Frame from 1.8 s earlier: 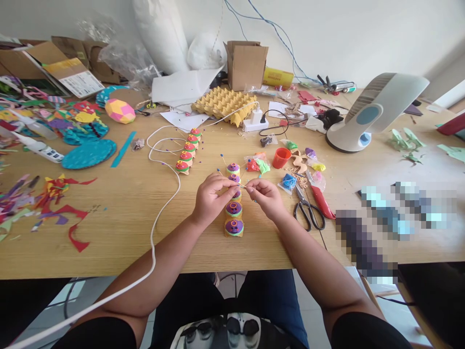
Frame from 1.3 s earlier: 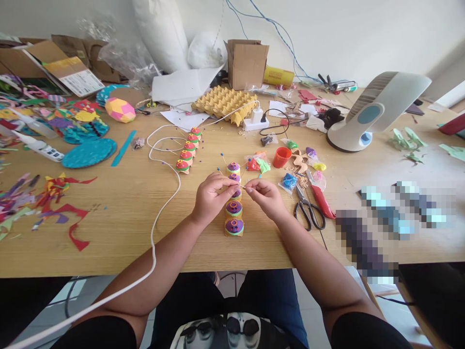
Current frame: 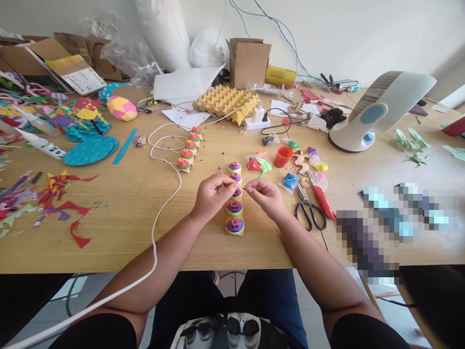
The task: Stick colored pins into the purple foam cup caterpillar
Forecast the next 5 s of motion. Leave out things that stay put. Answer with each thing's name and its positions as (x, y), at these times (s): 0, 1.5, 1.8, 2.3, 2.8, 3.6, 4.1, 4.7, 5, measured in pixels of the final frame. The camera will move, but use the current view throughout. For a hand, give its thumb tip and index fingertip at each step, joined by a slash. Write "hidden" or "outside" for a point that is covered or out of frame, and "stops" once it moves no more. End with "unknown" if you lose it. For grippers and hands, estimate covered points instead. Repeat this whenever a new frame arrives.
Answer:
blue-tipped toothpick pin: (241, 187) (222, 180) (223, 184) (226, 186) stops
left hand: (237, 183)/(237, 188) (226, 182)/(222, 182) (227, 185)/(221, 185) (228, 183)/(223, 184) (230, 181)/(225, 181) stops
right hand: (246, 188)/(246, 189) (242, 197)/(238, 187) (241, 198)/(237, 187) (242, 197)/(238, 186) (241, 194)/(239, 183) stops

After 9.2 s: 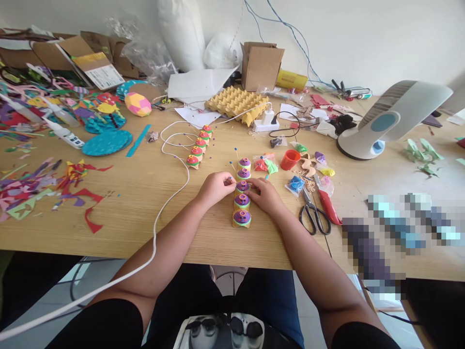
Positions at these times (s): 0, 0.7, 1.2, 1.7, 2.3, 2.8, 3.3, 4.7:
left hand: (235, 185)/(235, 186) (234, 183)/(234, 183) (235, 185)/(235, 182) (221, 181)/(223, 170) (222, 165)/(222, 163) (218, 162)/(218, 159) (221, 164)/(221, 162) (248, 189)/(248, 182)
right hand: (245, 192)/(243, 181) (246, 192)/(243, 181) (246, 192)/(243, 181) (253, 185)/(251, 176) (285, 168)/(283, 162) (294, 158)/(291, 157) (289, 161)/(289, 155) (251, 190)/(250, 193)

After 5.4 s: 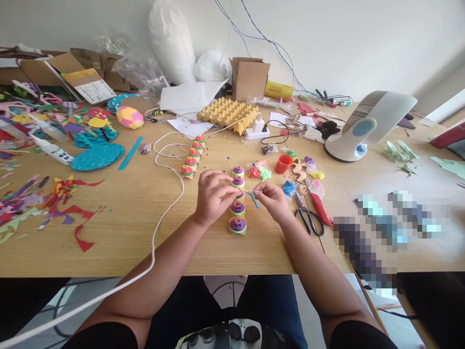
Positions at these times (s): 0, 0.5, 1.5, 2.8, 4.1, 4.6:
wooden toothpick pin: (246, 192) (245, 192) (235, 186) (236, 183) hidden hidden
small bag of blue clay: (288, 189) (288, 189) (290, 182) (251, 187) stops
left hand: (239, 192)/(239, 191) (240, 192)/(241, 192) (234, 186)/(234, 187) (236, 187)/(236, 191) (248, 202)/(242, 202) (242, 198)/(241, 199)
right hand: (253, 191)/(255, 193) (251, 192)/(252, 194) (281, 180)/(280, 178) (273, 183)/(280, 185) (245, 205)/(249, 211) (251, 198)/(253, 209)

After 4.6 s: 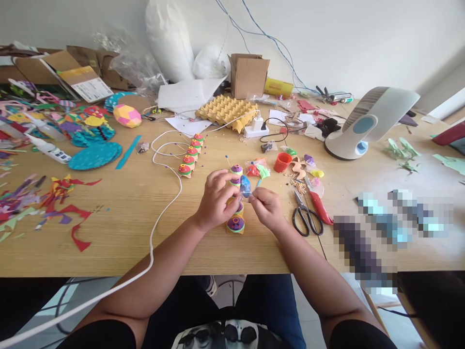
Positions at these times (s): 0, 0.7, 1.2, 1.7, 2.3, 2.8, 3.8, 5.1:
wooden toothpick pin: hidden hidden hidden hidden (229, 181) (238, 190) hidden (235, 178)
small bag of blue clay: (246, 186) (251, 196) (249, 197) (249, 198) (253, 192) (253, 196) (246, 202) hidden
left hand: (240, 197)/(239, 198) (239, 193)/(236, 193) (241, 196)/(241, 194) (242, 197)/(243, 195) (227, 183)/(228, 182) (243, 197)/(241, 189) (240, 194)/(244, 191) (229, 183)/(235, 180)
right hand: (249, 197)/(252, 208) (242, 207)/(244, 190) (243, 206)/(241, 182) (242, 207)/(240, 182) (244, 200)/(246, 182) (241, 200)/(249, 194) (245, 196)/(244, 199) (262, 181)/(258, 181)

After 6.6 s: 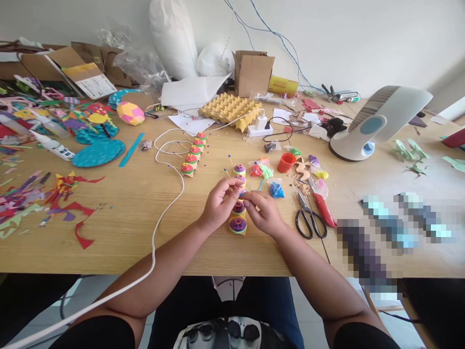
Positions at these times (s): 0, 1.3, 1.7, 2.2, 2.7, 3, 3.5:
wooden toothpick pin: (242, 183) (247, 197) (247, 197) (247, 195) stops
left hand: (240, 190)/(244, 183) (249, 202)/(251, 194) (247, 203)/(249, 199) (243, 200)/(245, 198) (245, 198)/(249, 194) (242, 193)/(247, 191) (236, 186)/(236, 186)
right hand: (243, 202)/(238, 202) (249, 195)/(249, 202) (248, 196)/(250, 204) (250, 194)/(251, 200) (264, 183)/(261, 190) stops

